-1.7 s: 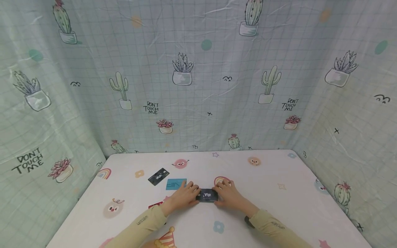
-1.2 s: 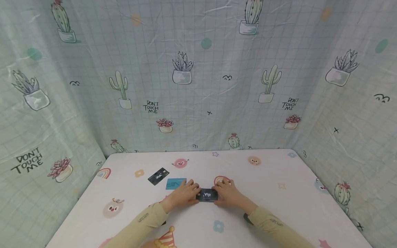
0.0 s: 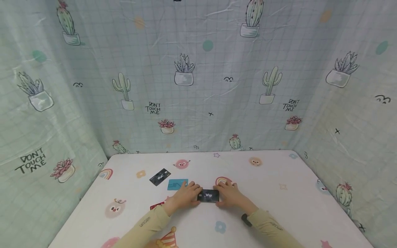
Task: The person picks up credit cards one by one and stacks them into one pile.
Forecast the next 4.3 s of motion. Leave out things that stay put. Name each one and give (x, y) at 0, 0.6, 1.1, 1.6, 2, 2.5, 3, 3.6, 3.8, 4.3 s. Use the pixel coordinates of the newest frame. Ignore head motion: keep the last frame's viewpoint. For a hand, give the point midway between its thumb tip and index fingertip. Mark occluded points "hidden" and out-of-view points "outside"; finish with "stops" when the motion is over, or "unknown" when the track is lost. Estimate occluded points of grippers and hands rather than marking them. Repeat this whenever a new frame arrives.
left hand: (200, 197) (198, 196) (194, 196) (188, 196) (181, 193) (174, 189) stops
right hand: (213, 197) (214, 197) (214, 196) (207, 196) (199, 193) (191, 192) (184, 187) stops

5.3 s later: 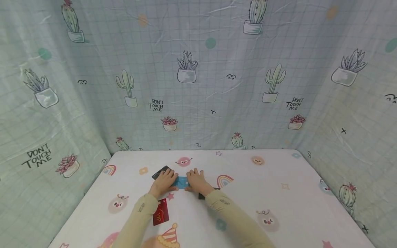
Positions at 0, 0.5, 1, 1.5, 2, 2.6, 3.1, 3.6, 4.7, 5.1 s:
blue VIP card: (180, 183) (180, 182) (180, 182) (182, 182) (184, 182) (188, 183) (191, 186) (195, 188) (204, 191) (207, 192)
left hand: (176, 183) (176, 184) (177, 183) (178, 183) (179, 183) (183, 184) (185, 187) (189, 189) (196, 193) (201, 195)
right hand: (185, 184) (184, 183) (185, 184) (186, 183) (188, 183) (191, 184) (194, 187) (198, 189) (207, 193) (211, 195)

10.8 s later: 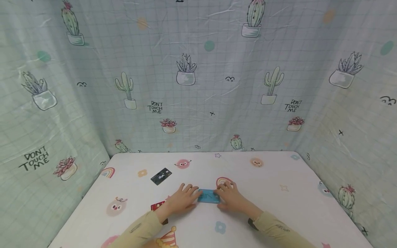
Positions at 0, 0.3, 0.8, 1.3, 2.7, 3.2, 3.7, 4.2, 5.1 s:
red VIP card: (159, 213) (159, 213) (159, 213) hidden (159, 214) (162, 215) (166, 215) stops
left hand: (198, 199) (196, 202) (188, 211) (173, 215) (158, 215) (159, 215) (160, 217) (162, 219) (163, 216)
right hand: (214, 199) (212, 201) (206, 205) (196, 208) (165, 235) (168, 232) (174, 222) (174, 216) (174, 214)

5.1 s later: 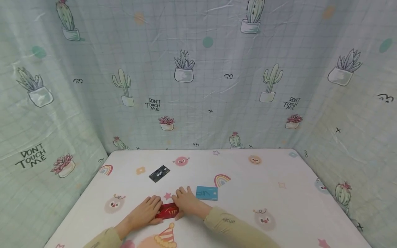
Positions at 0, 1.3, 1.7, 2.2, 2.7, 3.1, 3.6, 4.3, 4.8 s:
red VIP card: (167, 211) (167, 210) (167, 210) (170, 210) (174, 209) (178, 208) (185, 206) (193, 206) (199, 204)
left hand: (162, 213) (163, 212) (162, 211) (165, 211) (169, 211) (173, 210) (179, 209) (185, 210) (191, 208)
right hand: (173, 211) (171, 212) (171, 212) (174, 211) (177, 210) (182, 208) (190, 207) (198, 208) (204, 206)

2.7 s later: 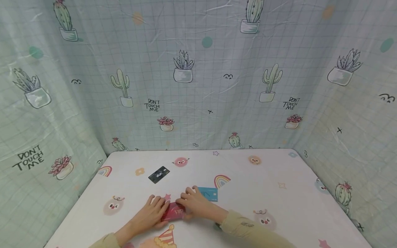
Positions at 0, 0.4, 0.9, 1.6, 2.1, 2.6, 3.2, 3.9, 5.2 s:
red VIP card: (174, 211) (178, 209) (185, 208) (193, 207) (199, 205) (203, 203) (207, 197) (207, 193) (207, 194)
left hand: (169, 213) (173, 211) (179, 210) (185, 211) (191, 209) (196, 206) (200, 200) (201, 196) (200, 196)
right hand: (177, 211) (182, 210) (190, 208) (198, 209) (204, 207) (209, 204) (212, 199) stops

